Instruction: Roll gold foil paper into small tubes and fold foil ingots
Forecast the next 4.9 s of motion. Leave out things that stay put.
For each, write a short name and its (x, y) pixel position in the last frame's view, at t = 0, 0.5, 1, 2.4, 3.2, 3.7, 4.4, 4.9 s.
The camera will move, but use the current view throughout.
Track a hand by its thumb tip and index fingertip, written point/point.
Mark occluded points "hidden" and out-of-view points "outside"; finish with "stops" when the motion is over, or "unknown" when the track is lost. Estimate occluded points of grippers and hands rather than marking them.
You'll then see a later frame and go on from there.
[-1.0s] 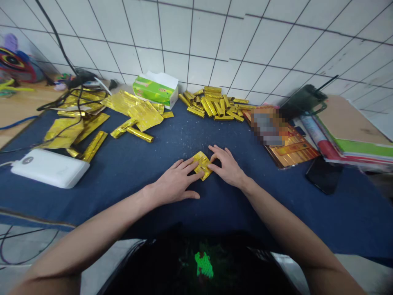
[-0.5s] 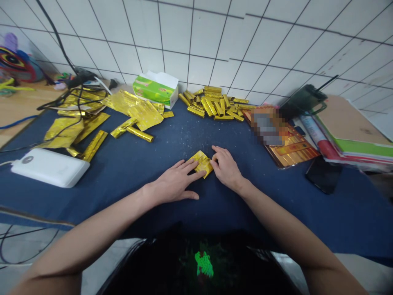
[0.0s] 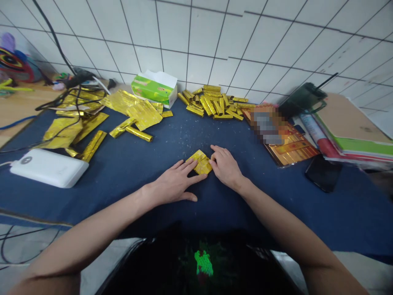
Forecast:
left hand: (197, 199)/(206, 175) (197, 201)/(206, 176) (196, 201)/(206, 176) (207, 205)/(208, 178) (210, 211)/(211, 177) (205, 210)/(209, 178) (203, 217)/(207, 182) (203, 218)/(207, 182)
right hand: (212, 161)/(210, 163) (214, 164)/(209, 159) (211, 182)/(208, 167) (212, 181)/(207, 166) (210, 184)/(208, 165) (211, 173)/(206, 159) (209, 164)/(211, 151) (211, 159)/(215, 144)

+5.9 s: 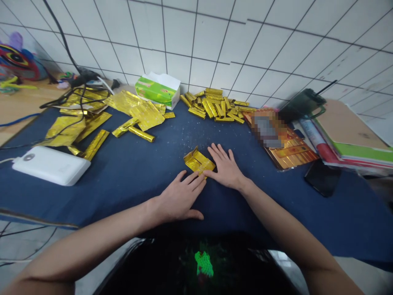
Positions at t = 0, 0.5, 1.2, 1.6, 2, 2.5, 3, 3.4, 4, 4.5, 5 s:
left hand: (205, 218)/(207, 182) (208, 214)/(208, 181) (198, 177)/(197, 155) (205, 204)/(205, 171) (207, 210)/(207, 174) unknown
right hand: (204, 170)/(207, 148) (208, 162)/(211, 145) (206, 162)/(210, 145) (208, 163)/(213, 141) (208, 158)/(213, 140) (196, 151)/(205, 134) (194, 159)/(201, 138) unknown

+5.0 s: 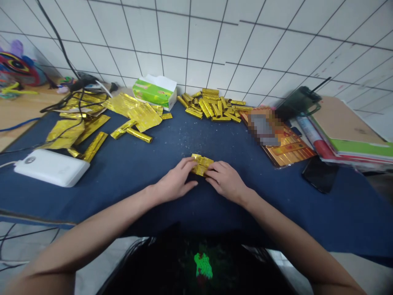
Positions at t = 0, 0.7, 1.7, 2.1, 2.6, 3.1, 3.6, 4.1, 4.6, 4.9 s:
left hand: (196, 182)/(200, 166) (195, 170)/(194, 171) (193, 169)/(193, 170) (194, 170)/(194, 171) (193, 169)/(195, 170) (191, 168)/(195, 170) (193, 169)/(193, 170) (192, 167)/(193, 169) (193, 166)/(191, 167) (192, 167)/(190, 167)
right hand: (207, 179)/(204, 177) (206, 172)/(206, 173) (207, 170)/(205, 174) stops

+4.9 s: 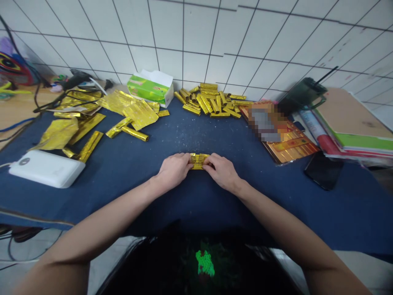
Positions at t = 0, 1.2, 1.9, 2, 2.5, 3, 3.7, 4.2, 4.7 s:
left hand: (190, 164)/(188, 165) (190, 165)/(189, 165) (192, 171)/(192, 171) (192, 171)/(192, 172) (192, 168)/(193, 169) (192, 168)/(194, 168) (189, 158)/(194, 160) (191, 154)/(193, 156) (193, 156)/(191, 156)
right hand: (205, 165)/(205, 168) (207, 167)/(207, 169) (208, 166)/(209, 168) (209, 166)/(209, 168) (207, 170)/(205, 171) (207, 168)/(200, 169) (206, 157)/(200, 160) (207, 156)/(203, 157) (207, 156)/(203, 158)

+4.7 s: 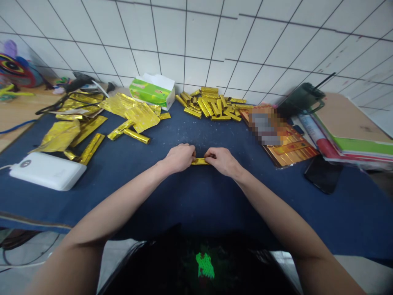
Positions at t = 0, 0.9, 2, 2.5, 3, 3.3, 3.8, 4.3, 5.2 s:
small folded gold foil paper: (200, 161) (201, 155) stops
left hand: (194, 159)/(192, 159) (193, 150)/(196, 154) (199, 155)/(199, 156) (201, 153)/(197, 158) (202, 152)/(196, 158) (201, 153)/(195, 158) (201, 153)/(200, 146) (200, 152)/(195, 155) (196, 147)/(193, 151)
right hand: (208, 159)/(204, 161) (209, 158)/(208, 161) (213, 158)/(209, 161) (213, 157)/(211, 162) (212, 156)/(212, 152) (210, 156)/(207, 153) (212, 156)/(211, 159) (208, 157)/(208, 158) (206, 160)/(208, 166)

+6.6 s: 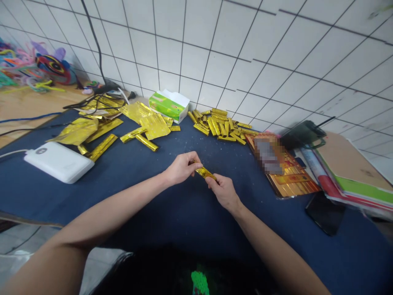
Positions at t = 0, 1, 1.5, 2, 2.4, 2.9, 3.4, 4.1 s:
left hand: (202, 165)/(198, 167) (203, 164)/(199, 169) (204, 170)/(202, 175) (202, 164)/(199, 170) (200, 157)/(197, 163) (207, 164)/(198, 166) (203, 158)/(197, 163) (207, 187)/(204, 189)
right hand: (206, 178)/(210, 188) (208, 177)/(211, 188) (203, 181)/(207, 190) (204, 180)/(211, 192) (205, 180)/(207, 192) (207, 179)/(207, 191) (206, 179)/(208, 192) (222, 167)/(222, 179)

